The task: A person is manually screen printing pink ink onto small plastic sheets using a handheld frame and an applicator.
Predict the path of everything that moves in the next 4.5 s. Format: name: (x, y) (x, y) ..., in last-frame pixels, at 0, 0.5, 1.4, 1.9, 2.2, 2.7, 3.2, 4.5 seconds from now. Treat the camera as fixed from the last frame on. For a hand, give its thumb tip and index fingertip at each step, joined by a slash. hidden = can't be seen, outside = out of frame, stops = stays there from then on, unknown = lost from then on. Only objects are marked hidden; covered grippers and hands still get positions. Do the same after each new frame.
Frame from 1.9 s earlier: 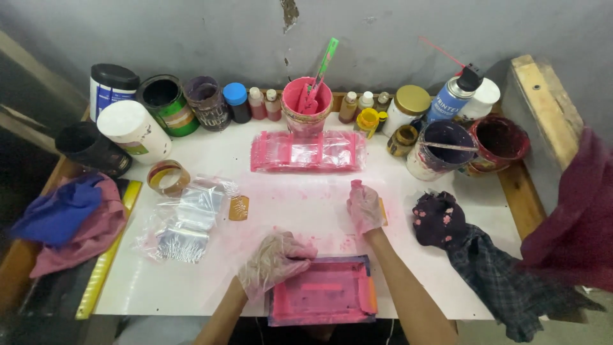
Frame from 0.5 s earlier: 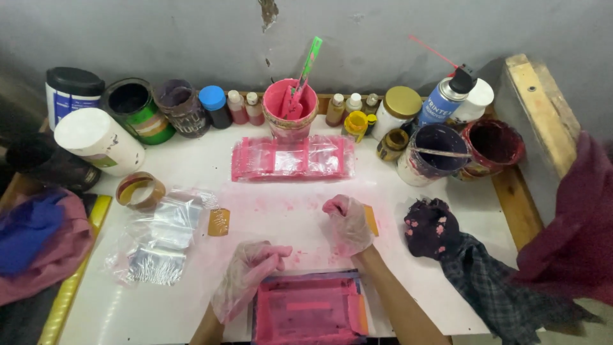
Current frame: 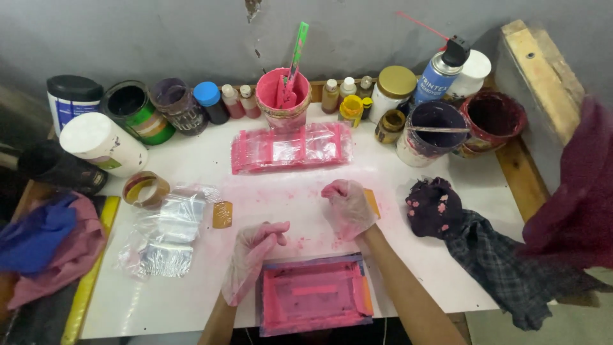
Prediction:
black rag with pink spots: (434, 209) (434, 209) (436, 211) (338, 202) (302, 206) (269, 225) (343, 227) (311, 239)
left hand: (277, 234)/(289, 226) (341, 193)/(351, 180) (443, 207)/(458, 190) (336, 199)/(332, 194) (265, 190)/(267, 198) (217, 182)/(233, 190) (235, 178)/(249, 187) (249, 172)/(262, 184)
right hand: (325, 190)/(322, 192) (379, 185)/(378, 172) (454, 192)/(458, 184) (338, 198)/(339, 187) (287, 198)/(288, 185) (246, 235)/(241, 221) (338, 239)/(313, 224) (312, 260)/(294, 245)

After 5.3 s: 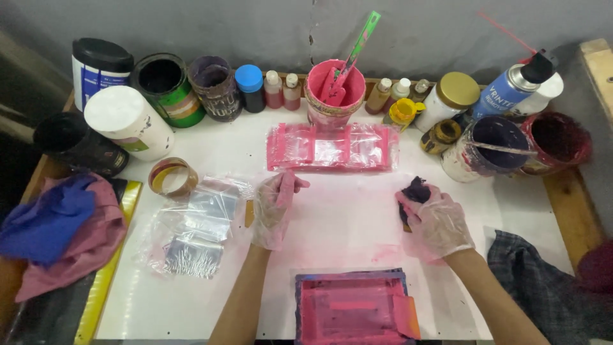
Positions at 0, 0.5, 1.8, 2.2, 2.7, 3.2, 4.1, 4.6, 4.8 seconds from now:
black rag with pink spots: (415, 198) (358, 233) (322, 196) (325, 202) (332, 188) (340, 176) (343, 185) (327, 185) (337, 182)
left hand: (295, 171)/(310, 184) (293, 170)/(308, 184) (331, 197)/(326, 172) (321, 185)/(321, 189) (320, 164)/(320, 176) (325, 166)/(323, 177) (358, 189)/(352, 167) (323, 164)/(334, 167) (350, 183)/(347, 168)
right hand: (402, 212)/(399, 197) (360, 249)/(349, 226) (311, 191)/(310, 182) (327, 179)/(326, 185) (316, 180)/(315, 178) (338, 187)/(351, 159) (339, 176)/(334, 177) (318, 200)/(331, 206) (332, 181)/(331, 194)

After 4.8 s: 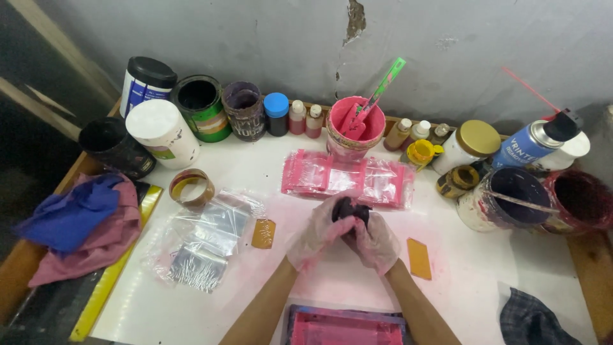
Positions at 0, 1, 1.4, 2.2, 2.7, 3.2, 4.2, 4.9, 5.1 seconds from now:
left hand: (362, 218)/(361, 203) (338, 202)/(350, 202) (350, 205)/(352, 195) (344, 207)/(353, 212) (346, 211)/(351, 199) (346, 202)/(349, 200) (339, 214)/(351, 188) (355, 214)/(359, 204) (360, 217)/(361, 202)
right hand: (345, 213)/(342, 227) (332, 229)/(339, 223) (341, 216)/(349, 215) (348, 217)/(354, 218) (346, 229)/(342, 202) (354, 211)/(352, 203) (342, 222)/(343, 201) (343, 218)/(343, 212) (332, 226)/(340, 215)

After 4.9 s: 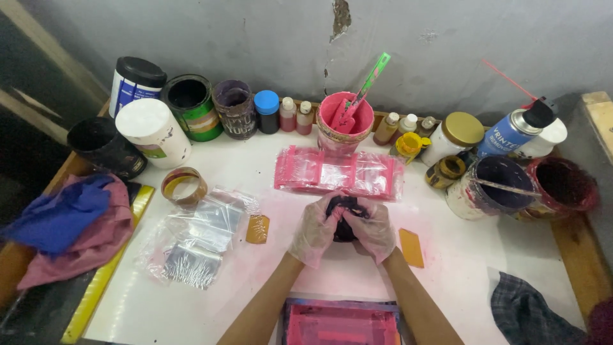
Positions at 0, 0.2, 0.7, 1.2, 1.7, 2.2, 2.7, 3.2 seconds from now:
left hand: (345, 203)/(348, 193) (350, 205)/(350, 191) (354, 211)/(350, 181) (331, 188)/(336, 198) (352, 211)/(348, 188) (341, 202)/(347, 185) (340, 200)/(343, 199) (344, 206)/(344, 187)
right hand: (333, 209)/(333, 203) (323, 215)/(331, 205) (367, 190)/(361, 184) (343, 204)/(343, 191) (340, 203)/(343, 196) (330, 214)/(348, 177) (336, 206)/(340, 190) (358, 197)/(351, 185)

